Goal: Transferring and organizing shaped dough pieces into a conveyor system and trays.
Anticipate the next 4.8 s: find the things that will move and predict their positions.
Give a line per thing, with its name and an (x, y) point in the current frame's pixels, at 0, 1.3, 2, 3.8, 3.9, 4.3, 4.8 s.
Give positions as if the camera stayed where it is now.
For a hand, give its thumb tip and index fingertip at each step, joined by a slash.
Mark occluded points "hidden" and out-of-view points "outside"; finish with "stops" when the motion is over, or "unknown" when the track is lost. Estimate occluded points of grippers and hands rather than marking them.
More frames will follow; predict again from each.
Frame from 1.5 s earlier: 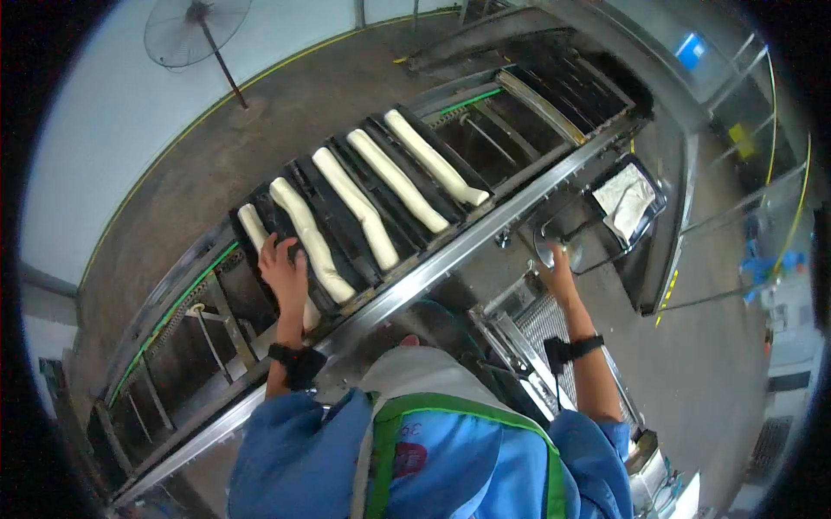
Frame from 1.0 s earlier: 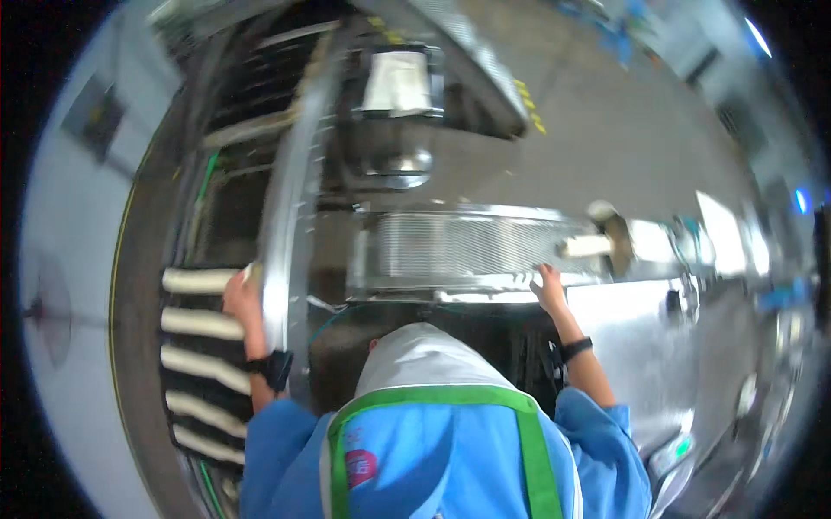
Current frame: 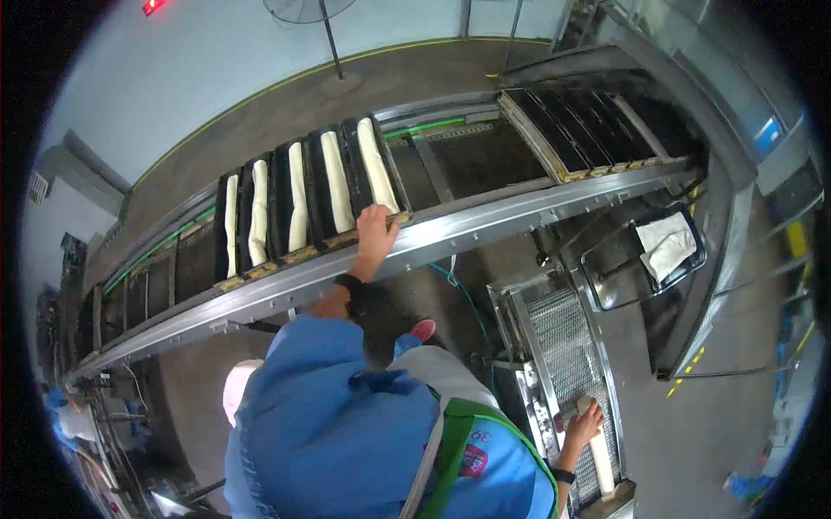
dough log: (599, 448) outside outside hidden (593, 453) (643, 238) (519, 173)
dough log: hidden (620, 496) (620, 496) (550, 144) (544, 154) (528, 155) (525, 156)
left hand: (393, 223)/(388, 216) (559, 291)/(568, 286) (575, 408)/(587, 406) (563, 159)/(559, 161) (555, 173)/(545, 167) (541, 204)/(541, 199) (529, 196)/(528, 191)
right hand: (579, 417)/(597, 399) outside outside (637, 464)/(645, 462) (631, 447)/(638, 446) (641, 223)/(646, 208) (613, 320)/(620, 306)

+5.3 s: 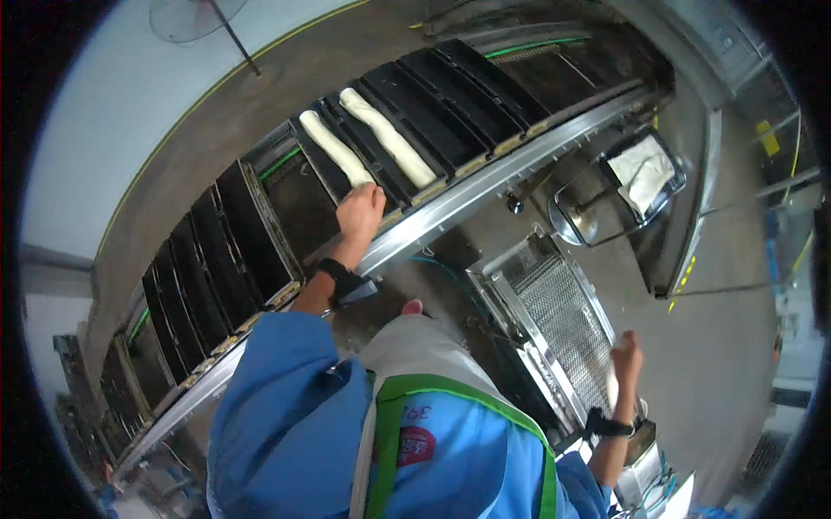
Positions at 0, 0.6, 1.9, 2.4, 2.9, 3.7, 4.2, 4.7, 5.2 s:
dough log: (343, 156) (336, 159) (326, 163) (308, 180) (164, 331) stops
dough log: (614, 383) (477, 121) (396, 133) (396, 133) (349, 156) (190, 309) stops
dough log: hidden hidden (625, 281) (421, 126) (421, 126) (349, 158) (306, 186) (241, 233) (200, 289)
dough log: hidden hidden hidden hidden (611, 438) (629, 433) (542, 240) (303, 189) (275, 210)
left hand: (379, 189)/(373, 194) (377, 196)/(373, 198) (354, 201)/(351, 201) (337, 213)/(337, 207) (348, 174)/(356, 161) (351, 165)/(344, 146) (324, 178)/(310, 161) (307, 228)/(290, 210) (273, 179)/(253, 167)
right hand: (616, 353)/(624, 337) (525, 161)/(553, 135) (724, 313)/(738, 300) (513, 213)/(521, 188) (576, 398)/(592, 388) (634, 412)/(651, 405) (639, 301)/(667, 266) (395, 235)/(370, 225) (495, 303)/(491, 291)

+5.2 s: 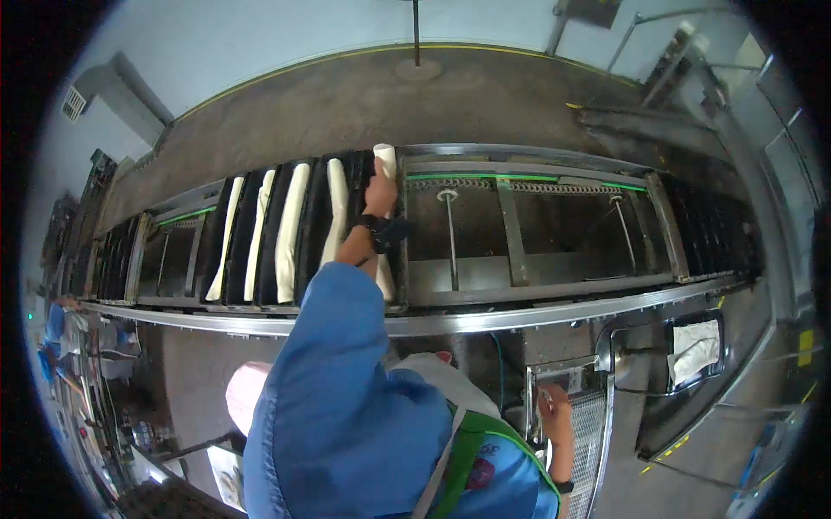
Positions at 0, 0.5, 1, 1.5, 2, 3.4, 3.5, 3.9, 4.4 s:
dough log: (384, 214) (361, 213) (318, 221) hidden hidden hidden hidden hidden hidden
left hand: (399, 187)/(388, 164) (362, 232)/(353, 216) (319, 240)/(303, 243) (518, 281)/(520, 273) (543, 336)/(548, 332) (604, 391)/(609, 389) (603, 392)/(608, 390) (591, 391)/(595, 390) (578, 464)/(586, 468)
right hand: (543, 400)/(545, 388) (569, 435)/(574, 425) (553, 466)/(563, 456) outside (563, 502)/(580, 496) outside outside outside outside

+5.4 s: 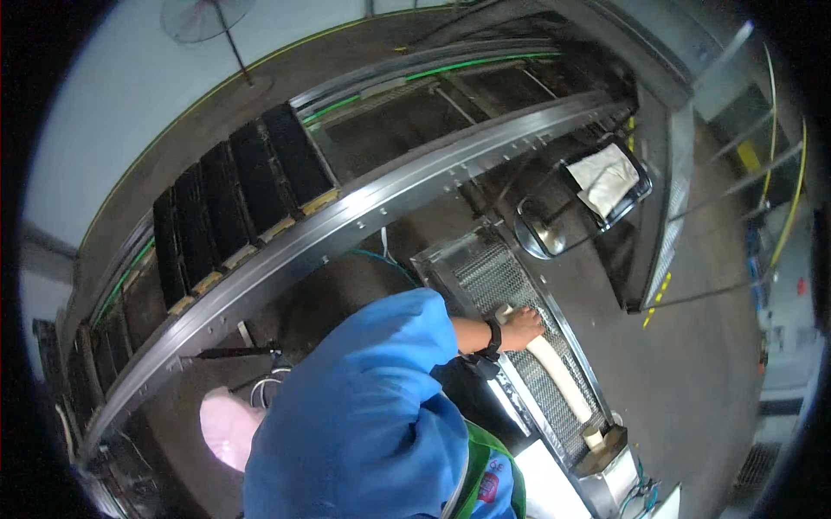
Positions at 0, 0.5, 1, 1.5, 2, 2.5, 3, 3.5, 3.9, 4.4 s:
dough log: (556, 367) (554, 354) (593, 464) (508, 504) outside outside outside outside outside outside
dough log: hidden (602, 417) (602, 417) (602, 417) (602, 417) (602, 417) (558, 346) (534, 307) (571, 310) (578, 510)
left hand: (526, 339)/(537, 332) (544, 345)/(542, 340) (548, 484)/(577, 473) (520, 398)/(523, 398) (510, 366)/(513, 367) (505, 337)/(511, 335) (503, 301)/(523, 289) (493, 291)/(501, 276) (534, 286)/(535, 282) (549, 478)/(558, 477)
right hand: outside (525, 518)/outside (600, 487)/(602, 463) (504, 501)/(528, 507) (540, 517)/(553, 518) (515, 445)/(540, 448) (512, 506)/(530, 514) outside outside outside

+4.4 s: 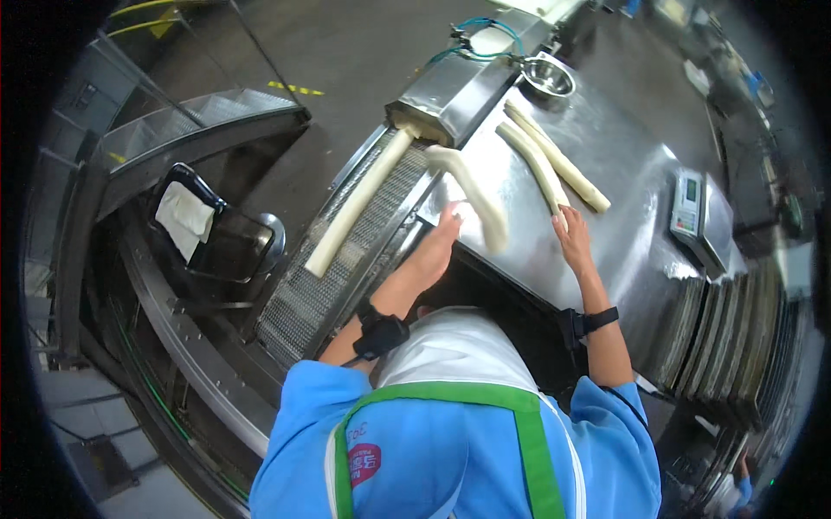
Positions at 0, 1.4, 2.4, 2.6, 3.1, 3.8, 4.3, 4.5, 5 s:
dough log: (547, 182) (573, 160) stops
dough log: (475, 192) (544, 175) (564, 167) stops
dough log: (358, 201) (422, 215) (531, 216) (527, 191) (553, 192) (564, 181) (557, 185) (567, 191) (567, 191)
dough log: hidden (403, 159) (360, 200) (357, 205) (338, 235) (331, 260) (514, 218) (541, 221) (550, 234)
left hand: (452, 225)/(454, 205) (420, 239)/(415, 227) (343, 249)/(325, 231) (339, 251)/(321, 233) (329, 283)/(314, 269) (329, 263)/(326, 261) (501, 232)/(498, 219) (461, 246)/(461, 240) (365, 280)/(367, 276)
right hand: (553, 223)/(562, 206) (540, 181)/(548, 184) (490, 219)/(477, 206) (495, 177)/(484, 161) (545, 191)/(540, 164) (583, 210)/(579, 187) (567, 207)/(569, 186) (515, 224)/(516, 203) (509, 250)/(492, 239)

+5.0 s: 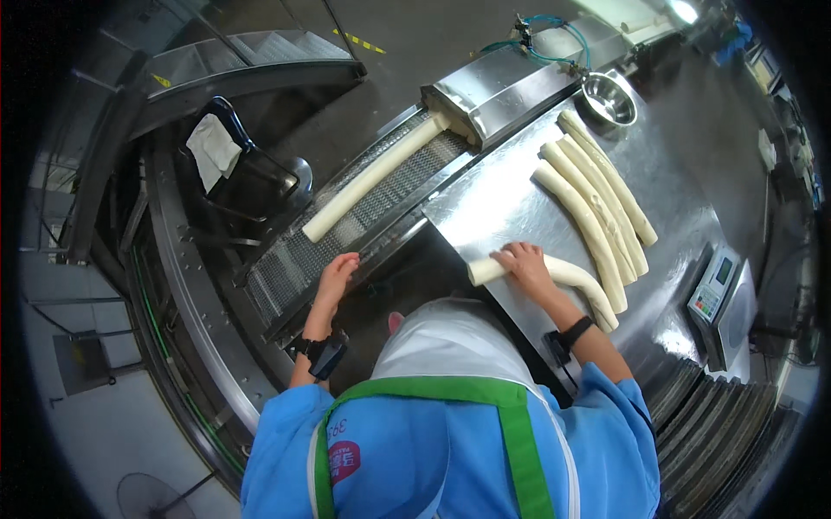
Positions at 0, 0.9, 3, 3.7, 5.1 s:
dough log: (556, 270) (576, 245) hidden hidden hidden
dough log: (371, 175) (296, 229) (130, 358) (144, 391) (163, 437)
dough log: hidden (455, 143) (455, 143) (399, 190) (186, 391)
left hand: (354, 262)/(359, 257) (310, 255)/(301, 241) (163, 308)/(160, 305) (193, 338)/(185, 336) (227, 391)/(225, 397)
right hand: (509, 271)/(494, 256) (586, 277)/(592, 254) (395, 182)/(380, 151) (381, 185)/(376, 172) (326, 218)/(308, 202)

